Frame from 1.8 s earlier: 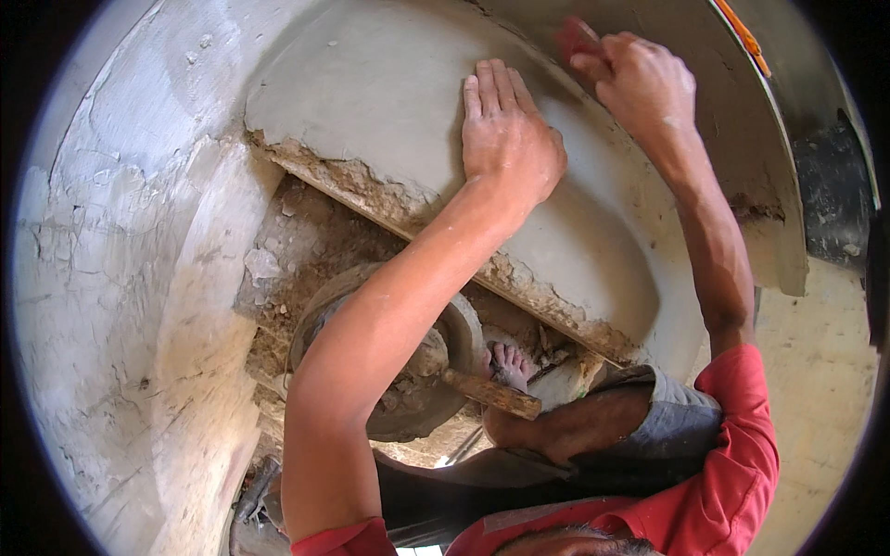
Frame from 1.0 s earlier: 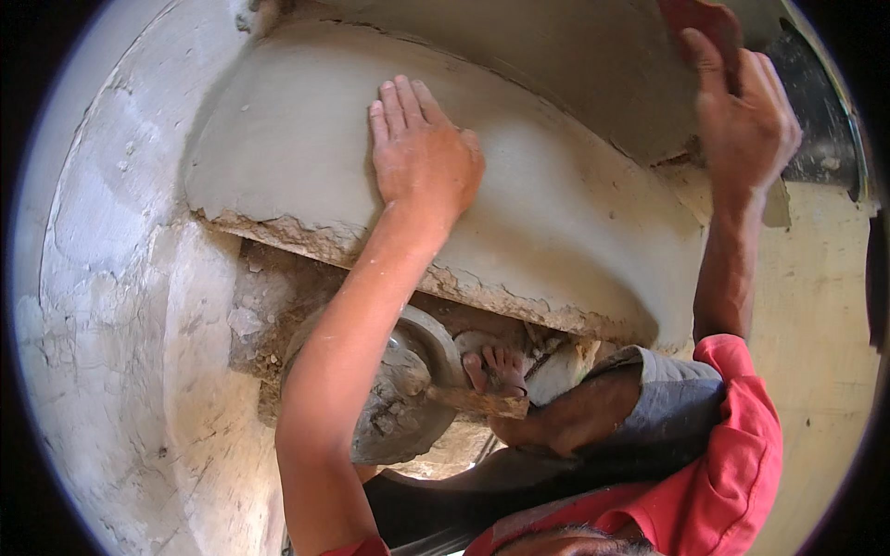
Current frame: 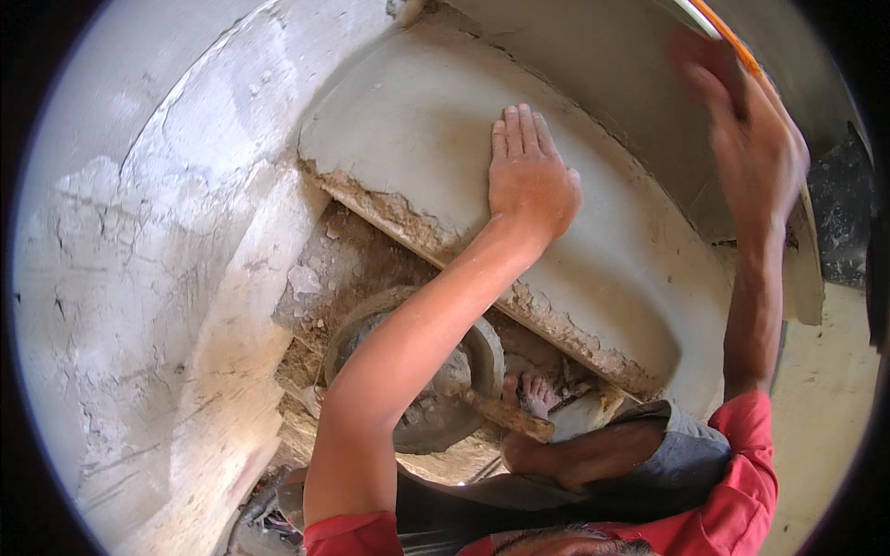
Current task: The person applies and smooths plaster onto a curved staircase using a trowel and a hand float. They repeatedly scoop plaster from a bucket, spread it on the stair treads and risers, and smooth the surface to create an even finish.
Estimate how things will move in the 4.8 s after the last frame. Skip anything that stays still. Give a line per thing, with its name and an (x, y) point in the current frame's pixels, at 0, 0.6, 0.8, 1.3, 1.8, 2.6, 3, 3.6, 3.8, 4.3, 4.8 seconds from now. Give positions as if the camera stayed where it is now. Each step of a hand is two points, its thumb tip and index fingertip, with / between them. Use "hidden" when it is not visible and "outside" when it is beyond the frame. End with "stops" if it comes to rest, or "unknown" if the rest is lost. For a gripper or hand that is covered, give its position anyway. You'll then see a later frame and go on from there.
red plastic plaster scraper: (702, 58) (641, 62) (616, 65) (539, 83) (428, 371) (391, 375) (396, 262) outside outside (449, 1) outside
left hand: (561, 164)/(530, 113) (569, 159)/(537, 108) (572, 157)/(539, 108) (418, 228)/(388, 184) (322, 345)/(322, 331) (307, 340)/(325, 327) (293, 333)/(298, 308) (418, 253)/(415, 197) (486, 134)/(465, 89) (476, 114)/(441, 77) (476, 110)/(442, 71)
right hand: (704, 83)/(710, 69) outside outside (549, 93)/(559, 68) (467, 388)/(459, 379) (434, 374)/(395, 371) (471, 258)/(422, 245) outside outside outside outside

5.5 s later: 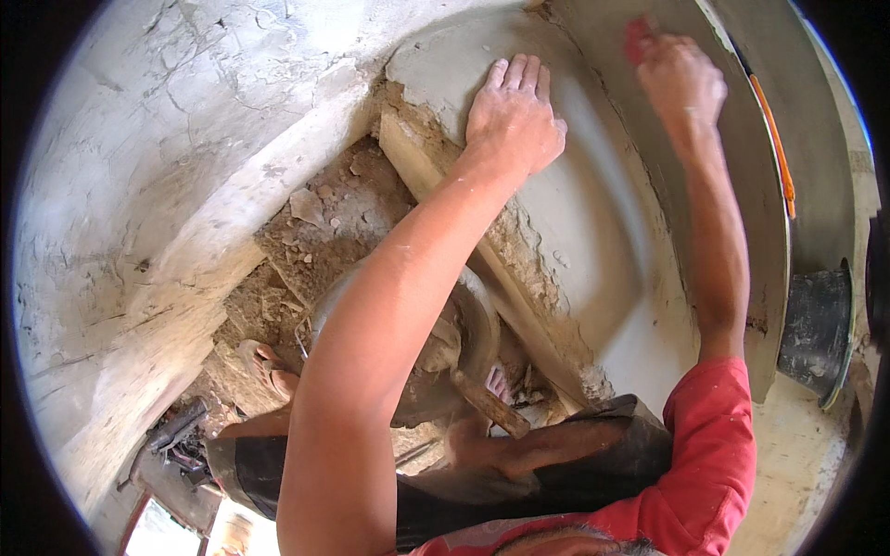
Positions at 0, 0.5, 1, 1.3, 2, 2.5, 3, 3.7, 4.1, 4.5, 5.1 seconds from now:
red plastic plaster scraper: (638, 39) (698, 59) (488, 292) (432, 294) (384, 274) (386, 244) (362, 229) (436, 318) (407, 305) (366, 313) (394, 364)
left hand: (552, 110)/(537, 64) (548, 108)/(534, 62) (282, 252)/(286, 225) (303, 284)/(302, 261) (307, 310)/(319, 294) (307, 308)/(316, 291) (308, 309)/(315, 295) (306, 319)/(312, 307) (305, 319)/(304, 304) stops
right hand: (651, 49)/(655, 46) (701, 75)/(712, 85) (544, 289)/(526, 286) (492, 293)/(457, 281) (397, 261)/(402, 243) (400, 219)/(388, 207) (360, 204)/(354, 191) (493, 317)/(446, 302) (439, 315)/(440, 308) (378, 327)/(392, 320) (401, 345)/(408, 347)

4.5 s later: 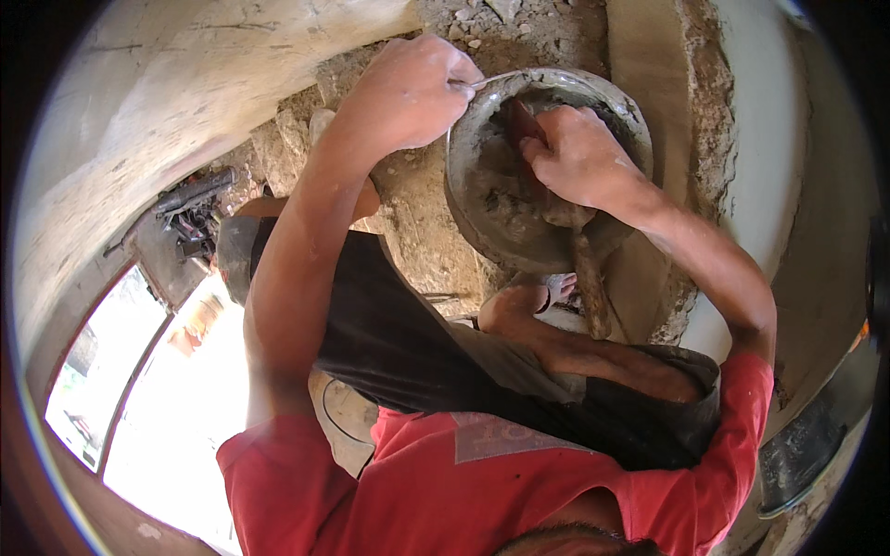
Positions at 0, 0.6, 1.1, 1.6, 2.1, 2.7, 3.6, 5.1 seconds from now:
red plastic plaster scraper: (523, 125) (539, 190) (801, 186) hidden (835, 117) (807, 71) hidden hidden
left hand: (461, 89)/(472, 80) (457, 86)/(462, 79) (502, 10)/outside (782, 106)/(784, 57) (775, 94)/(774, 48) stops
right hand: (531, 145)/(543, 149) (566, 175)/(560, 182) (821, 222)/(809, 204) unknown

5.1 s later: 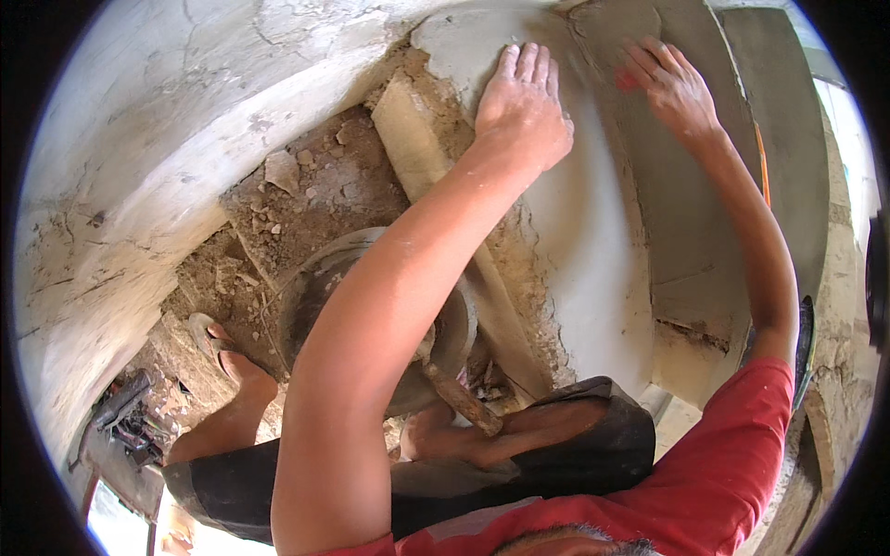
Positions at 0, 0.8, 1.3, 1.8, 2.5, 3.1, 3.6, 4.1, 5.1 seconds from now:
red plastic plaster scraper: (633, 58) (616, 53) (657, 178) (646, 154) (662, 337) (668, 313) (660, 368) (681, 314) (637, 346)
left hand: (561, 107)/(548, 57) (557, 107)/(545, 57) (553, 106)/(544, 53) (560, 108)/(544, 52) (520, 96)/(521, 46) (500, 87)/(507, 42) (526, 93)/(518, 44) (527, 97)/(522, 47) (539, 112)/(538, 60)
right hand: (641, 77)/(626, 66) (631, 82)/(614, 59) (660, 200)/(653, 171) (648, 186)/(641, 165) (649, 365)/(652, 343) (681, 334)/(668, 322) (654, 372)/(652, 361) (663, 287)/(680, 303) (620, 344)/(622, 338)

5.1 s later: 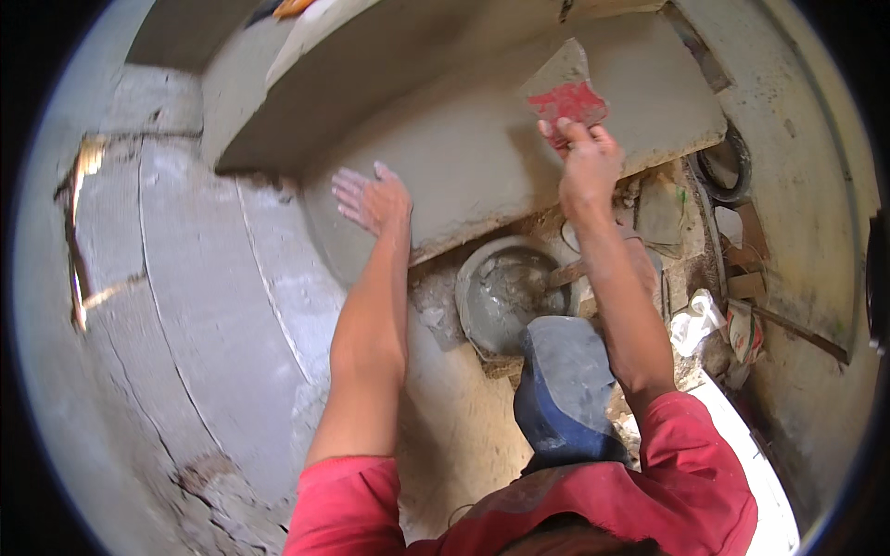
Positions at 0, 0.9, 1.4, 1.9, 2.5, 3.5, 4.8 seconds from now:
red plastic plaster scraper: (566, 92) (513, 281) (499, 278) (561, 276) (682, 79) outside outside
left hand: (377, 165)/(339, 171) (427, 153)/(400, 125) (429, 157)/(400, 126) (418, 159)/(395, 128) (571, 103)/(553, 53) (565, 111)/(556, 65) (558, 113)/(551, 61)
right hand: (558, 119)/(553, 115) (519, 272)/(520, 286) (506, 271)/(500, 271) (581, 277)/(567, 274) (684, 87)/(669, 86) (592, 26)/(611, 12) outside

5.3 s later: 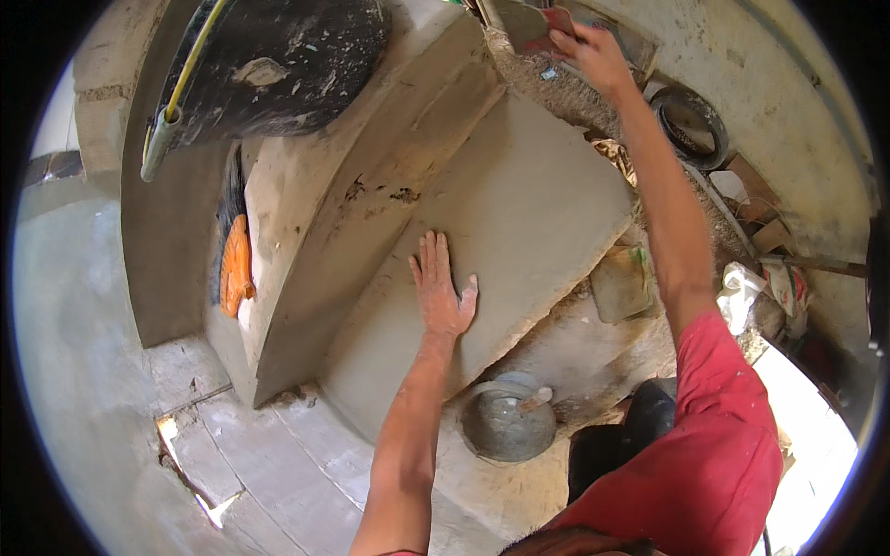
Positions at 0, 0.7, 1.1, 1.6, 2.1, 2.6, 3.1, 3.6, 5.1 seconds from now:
red plastic plaster scraper: (535, 25) (395, 162) (392, 112) (401, 156) (410, 203) (432, 176) (416, 182) (433, 153) (419, 159)
right hand: (548, 37)/(542, 28) (412, 205)/(413, 171) (401, 165)/(413, 118) (489, 93)/(497, 58) (424, 230)/(429, 196) (445, 204)/(451, 179) (440, 209)/(439, 182) (444, 174)/(445, 160) (434, 195)/(429, 163)

